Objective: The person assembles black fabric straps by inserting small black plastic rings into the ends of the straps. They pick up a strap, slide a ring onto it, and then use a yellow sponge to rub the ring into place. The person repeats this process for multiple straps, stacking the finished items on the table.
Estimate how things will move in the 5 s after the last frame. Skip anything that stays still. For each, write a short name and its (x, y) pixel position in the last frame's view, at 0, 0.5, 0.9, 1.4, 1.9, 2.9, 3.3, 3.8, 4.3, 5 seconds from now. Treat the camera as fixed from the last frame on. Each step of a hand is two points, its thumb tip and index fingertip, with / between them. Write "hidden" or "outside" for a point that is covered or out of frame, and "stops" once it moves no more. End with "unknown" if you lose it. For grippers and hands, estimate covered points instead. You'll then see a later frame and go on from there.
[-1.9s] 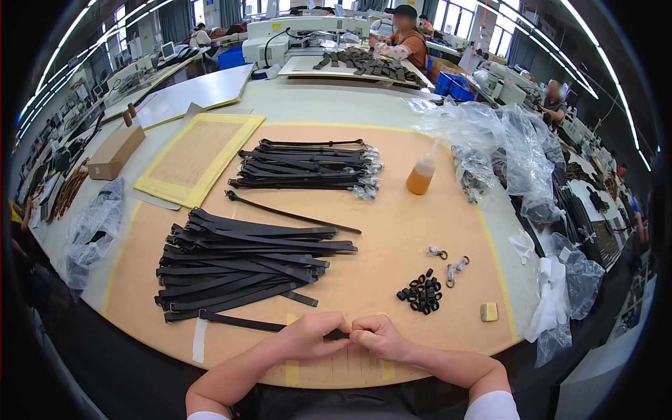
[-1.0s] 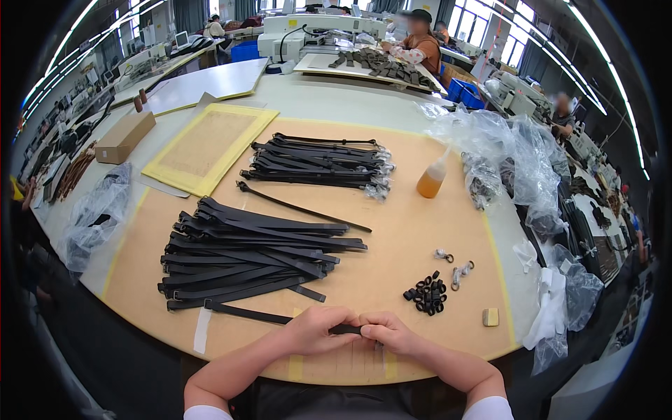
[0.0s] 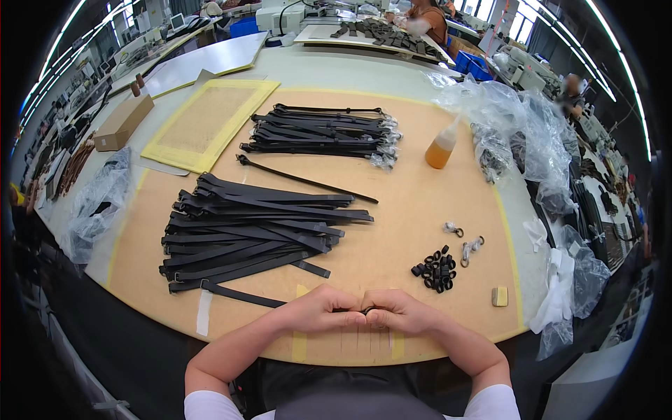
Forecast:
black strap with buckle: (292, 307) (296, 310) (294, 311) (294, 315) (293, 312) (296, 311) (295, 308) (293, 309) (293, 308) (326, 165)
left hand: (364, 322)/(346, 321) (368, 332)/(354, 331) (356, 328)/(351, 324) (355, 333)/(351, 328) (352, 330)/(351, 322) (354, 328)/(353, 321) (358, 326)/(354, 320) (357, 325)/(354, 316) (351, 326)/(355, 310) (254, 175)/(255, 154)
right hand: (367, 317)/(363, 317) (364, 333)/(365, 328) (361, 322)/(366, 327) (357, 323)/(374, 330) (363, 318)/(377, 327) (365, 316)/(359, 304) (497, 151)/(525, 88) (397, 248)/(390, 210) (361, 314)/(367, 320) (403, 170)/(404, 180)

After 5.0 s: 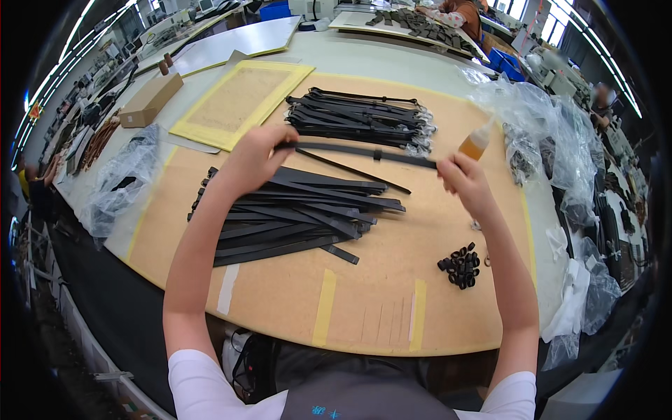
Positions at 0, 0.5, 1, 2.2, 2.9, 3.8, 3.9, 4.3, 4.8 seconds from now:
black strap with buckle: (362, 152) (348, 184) (369, 187) (313, 65) (340, 149) stops
black strap with buckle: (346, 169) (341, 163) (369, 183) (349, 284) (350, 279) (336, 285) (327, 287) (330, 278) (328, 276)
left hand: (290, 157)/(292, 137) (317, 177)/(328, 161) (300, 176)/(313, 160) (338, 291)/(331, 275) (333, 286)/(332, 273) (335, 293)/(341, 273) (371, 303)/(376, 284) (392, 285)/(396, 271) (393, 280)/(397, 266)
right hand: (438, 163)/(439, 173) (405, 189)/(407, 184) (444, 200)/(442, 211) (367, 75)/(368, 75) (392, 177)/(392, 174) (405, 296)/(410, 294) (400, 301)/(404, 298) (491, 232)/(491, 227) (461, 239)/(463, 240)

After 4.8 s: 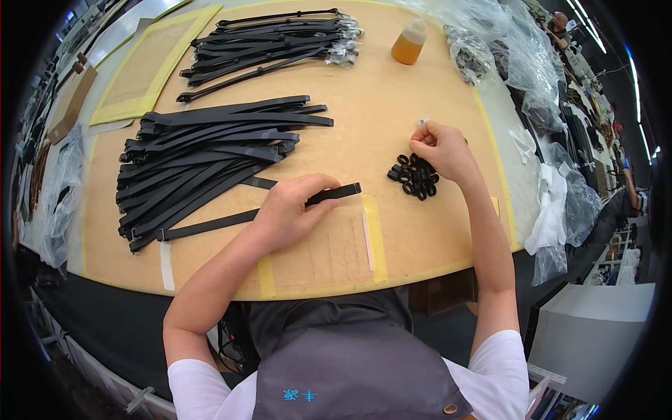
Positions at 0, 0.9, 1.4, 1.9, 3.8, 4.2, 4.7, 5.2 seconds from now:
black strap with buckle: (260, 214) (258, 206) (254, 206) (257, 215) (249, 218) (243, 210) (248, 213) (251, 212)
small black ring: (414, 145) (354, 173) (349, 177) (348, 184) (311, 195) (296, 189) (299, 197) (303, 202)
wrapped metal swivel clasp: (423, 123) (423, 123) (423, 123) (423, 123) (404, 131) (352, 177) (353, 186) (333, 201)
left hand: (334, 201)/(335, 185) (324, 196)/(329, 175) (321, 194)/(325, 175) (330, 201)/(322, 175) (325, 202)/(325, 185) (321, 194)/(320, 175) (325, 201)/(324, 182) (321, 210)/(319, 192)
right hand: (409, 143)/(412, 144) (364, 164)/(350, 161) (364, 170)/(347, 163) (357, 185)/(344, 167) (406, 133)/(408, 126) (363, 177)/(357, 164) (364, 181)/(354, 174) (351, 195)/(339, 187)

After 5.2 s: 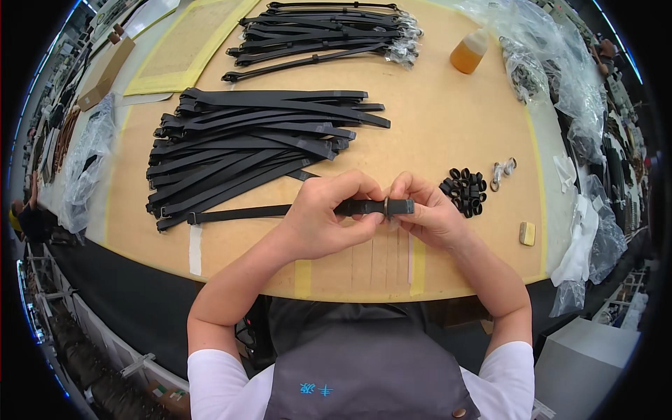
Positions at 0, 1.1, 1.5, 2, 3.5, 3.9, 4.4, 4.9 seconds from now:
black strap with buckle: (299, 210) (298, 223) (294, 225) (293, 226) (299, 226) (296, 234) (292, 229) (305, 45)
small black ring: (357, 207) (359, 224) (359, 226) hidden hidden hidden (376, 236) hidden
left hand: (374, 217)/(375, 199) (371, 233)/(371, 213) (372, 233)/(372, 214) (373, 232)/(373, 215) (379, 244)/(384, 229) (384, 255)/(395, 230) (374, 256)/(382, 210) (234, 72)/(235, 50)
right hand: (407, 207)/(396, 196) (386, 221)/(388, 225) (386, 221)/(390, 227) (384, 221)/(389, 226) (387, 233)/(371, 236) (390, 243)/(370, 240) (406, 235)/(412, 244) (407, 54)/(415, 66)

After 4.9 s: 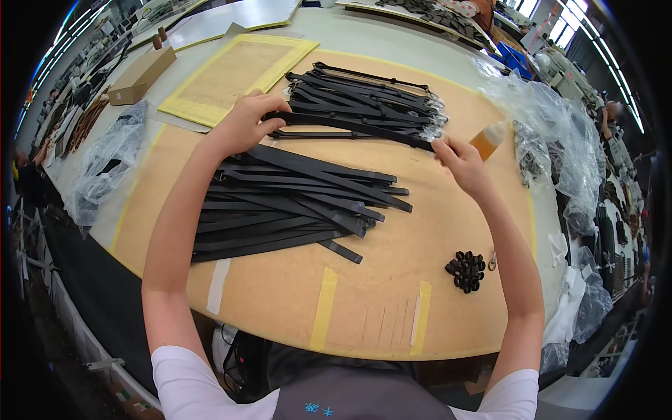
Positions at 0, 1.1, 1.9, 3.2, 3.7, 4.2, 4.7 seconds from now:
black strap with buckle: (326, 177) (334, 172) (313, 281) (319, 272) (320, 272) (320, 269) (326, 280)
small black ring: hidden hidden hidden (471, 266) (458, 265) (421, 273) (399, 287)
left hand: (283, 135)/(287, 112) (318, 181)/(333, 163) (377, 308)/(384, 292) (391, 289)/(395, 275) (395, 289)/(398, 273) (391, 281)/(396, 267) (396, 299)/(401, 279)
right hand: (436, 148)/(440, 158) (400, 202)/(408, 203) (405, 296)/(403, 290) (470, 269)/(475, 266) (458, 272)/(459, 265) (427, 280)/(424, 260) (408, 293)/(408, 270)

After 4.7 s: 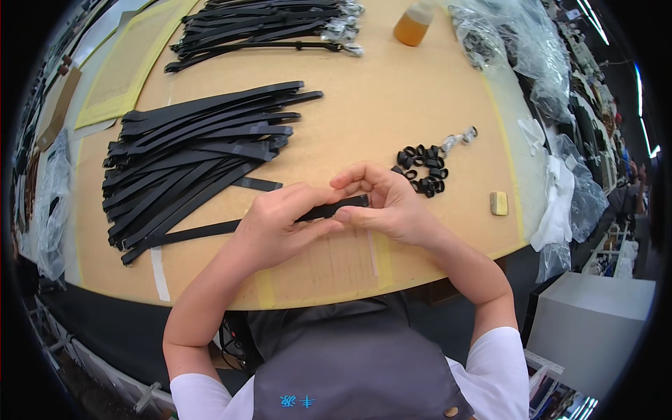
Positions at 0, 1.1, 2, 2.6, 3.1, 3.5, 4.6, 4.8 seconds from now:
black strap with buckle: (257, 223) (237, 217) (243, 224) (251, 227) (247, 220) (246, 226) (246, 237) (246, 237)
small black ring: (334, 208) (282, 199) (301, 202) (306, 205) (294, 211) hidden hidden hidden
wrapped metal swivel clasp: (448, 144) (351, 186) (339, 202) (348, 203) (331, 210) (336, 224) hidden hidden
left hand: (335, 223)/(332, 197) (313, 203)/(309, 182) (319, 210)/(310, 192) (326, 216)/(316, 192) (314, 221)/(314, 199) (319, 231)/(322, 218) stops
right hand: (347, 212)/(341, 183) (366, 179)/(346, 172) (348, 189)/(339, 179) (356, 189)/(346, 181) (357, 203)/(343, 192) (346, 220)/(331, 216) (332, 220)/(337, 226) (332, 221)/(337, 227)

